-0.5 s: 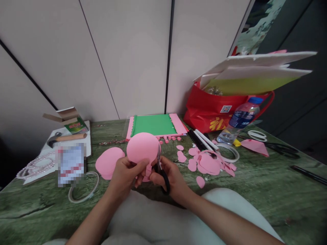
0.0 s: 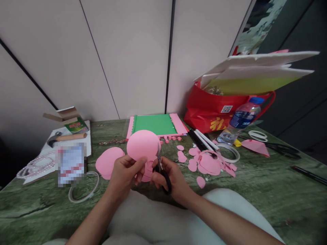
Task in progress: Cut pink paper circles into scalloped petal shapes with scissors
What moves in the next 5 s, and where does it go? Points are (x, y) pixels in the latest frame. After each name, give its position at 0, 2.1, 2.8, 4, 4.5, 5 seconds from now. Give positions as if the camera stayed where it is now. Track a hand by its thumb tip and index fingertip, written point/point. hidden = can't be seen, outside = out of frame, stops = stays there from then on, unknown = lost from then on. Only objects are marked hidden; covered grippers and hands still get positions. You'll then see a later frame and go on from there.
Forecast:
left hand: (150, 159)/(143, 169) (149, 159)/(143, 172) (151, 162)/(145, 174) (148, 158)/(144, 168) (151, 161)/(146, 174) (152, 162)/(147, 175)

